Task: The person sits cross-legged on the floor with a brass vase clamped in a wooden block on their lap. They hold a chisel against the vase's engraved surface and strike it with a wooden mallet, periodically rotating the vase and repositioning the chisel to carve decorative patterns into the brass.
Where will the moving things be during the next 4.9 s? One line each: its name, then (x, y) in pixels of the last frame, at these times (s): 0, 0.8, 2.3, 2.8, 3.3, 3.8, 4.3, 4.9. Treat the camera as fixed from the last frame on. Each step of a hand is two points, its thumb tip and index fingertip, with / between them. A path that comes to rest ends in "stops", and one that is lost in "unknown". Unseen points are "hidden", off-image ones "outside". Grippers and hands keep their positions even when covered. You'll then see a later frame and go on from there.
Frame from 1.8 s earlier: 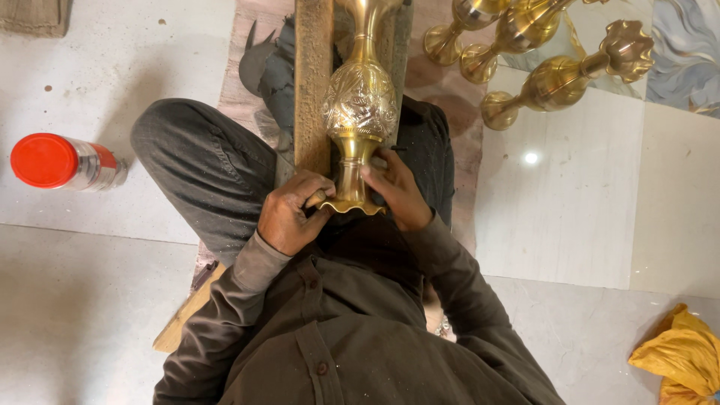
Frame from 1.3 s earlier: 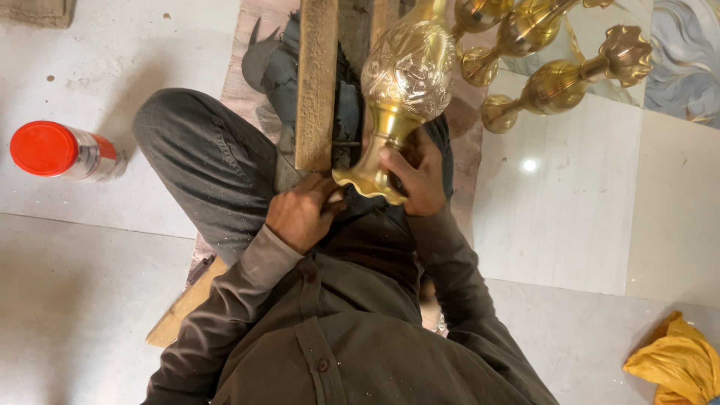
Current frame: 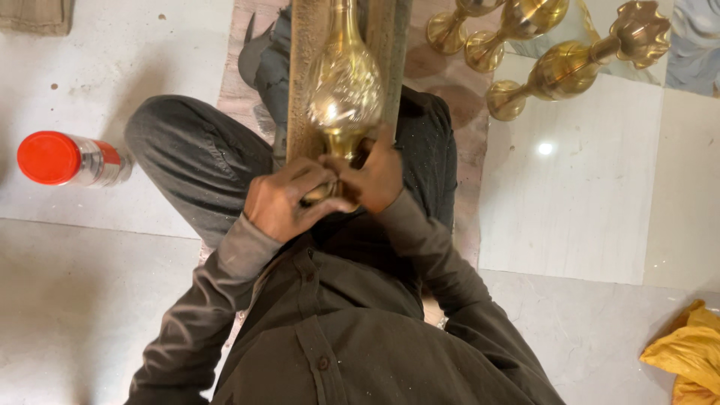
engraved brass vase: (343, 90) (353, 104) stops
small engraving chisel: (318, 194) hidden hidden (302, 108) (407, 112) (402, 152) (400, 160) (402, 162)
flat wooden mallet: hidden hidden hidden hidden (461, 174) (428, 197) (424, 197) (439, 218)
left hand: (344, 212)/(328, 184) (318, 234)/(323, 219) (277, 190)/(274, 189) (308, 81)/(315, 68) (389, 129)/(416, 102) (376, 147)/(416, 156) (377, 143)/(415, 158) (375, 147)/(410, 159)
right hand: (325, 160)/(366, 128) (343, 205)/(378, 171) (433, 71)/(423, 77) (397, 111)/(402, 100) (441, 200)/(451, 182) (413, 232)/(441, 196) (417, 237)/(440, 195) (431, 239)/(463, 219)

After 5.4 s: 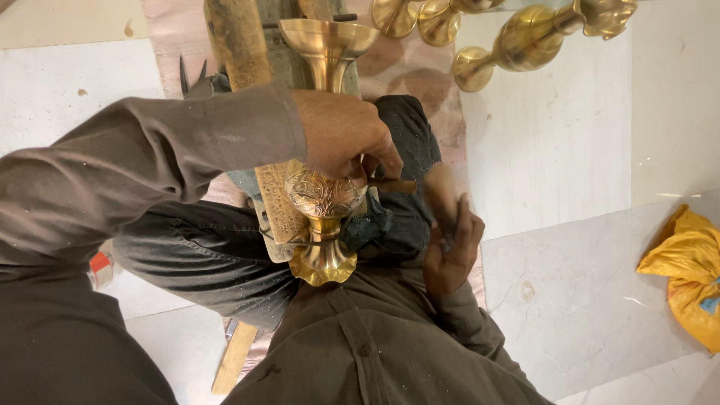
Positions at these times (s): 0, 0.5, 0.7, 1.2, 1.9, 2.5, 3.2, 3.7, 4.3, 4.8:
small engraving chisel: (387, 185) (390, 182) (391, 182) (391, 177) (389, 171) (391, 169) (387, 163) (387, 158) (387, 156) (385, 148)
flat wooden mallet: (443, 202) (415, 204) (477, 215) (442, 203) (430, 187) (438, 189) (443, 180) (440, 177) (439, 168) (457, 160)
left hand: (357, 182)/(394, 180) (362, 179)/(399, 178) (361, 182)/(392, 183) (357, 176)/(391, 176) (362, 172)/(398, 162) (359, 172)/(392, 167) (359, 171)/(395, 153) (359, 167)/(391, 152) (363, 166)/(389, 152) (359, 163)/(384, 146)
right hand: (437, 231)/(463, 208) (421, 230)/(434, 196) (430, 228)/(455, 205) (438, 225)/(459, 199) (430, 220)/(445, 187) (437, 216)/(462, 188) (447, 214)/(472, 185) (441, 211)/(459, 178) (448, 202)/(474, 169) (451, 192)/(474, 155)

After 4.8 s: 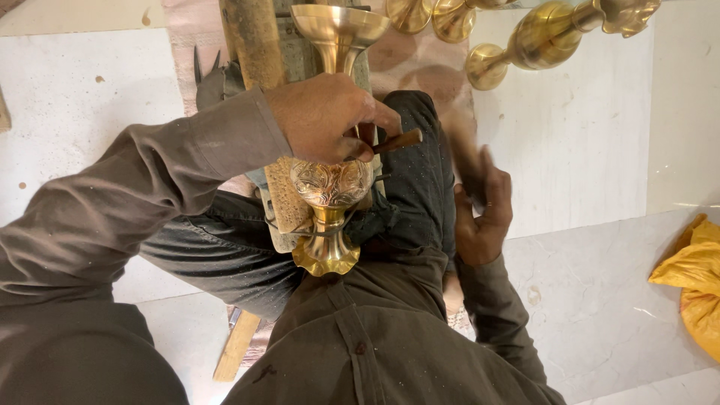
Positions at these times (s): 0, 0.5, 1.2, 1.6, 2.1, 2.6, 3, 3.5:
small engraving chisel: (394, 143) (390, 142) (394, 138) (395, 134) (392, 132) (391, 128) stops
flat wooden mallet: (466, 158) (490, 160) (511, 133) (502, 138) (519, 127) (455, 136) (500, 113) (450, 128)
left hand: (366, 157)/(392, 140) (359, 150)/(393, 131) (365, 149)/(401, 129) (368, 152)/(395, 127) (368, 149)/(393, 127) (364, 142)/(394, 113) stops
right hand: (459, 190)/(484, 154) (467, 183)/(492, 152) (463, 180)/(491, 143) (464, 177)/(488, 138) (470, 174)/(499, 134) (464, 179)/(469, 136) (465, 167)/(490, 127) (466, 164)/(485, 122)

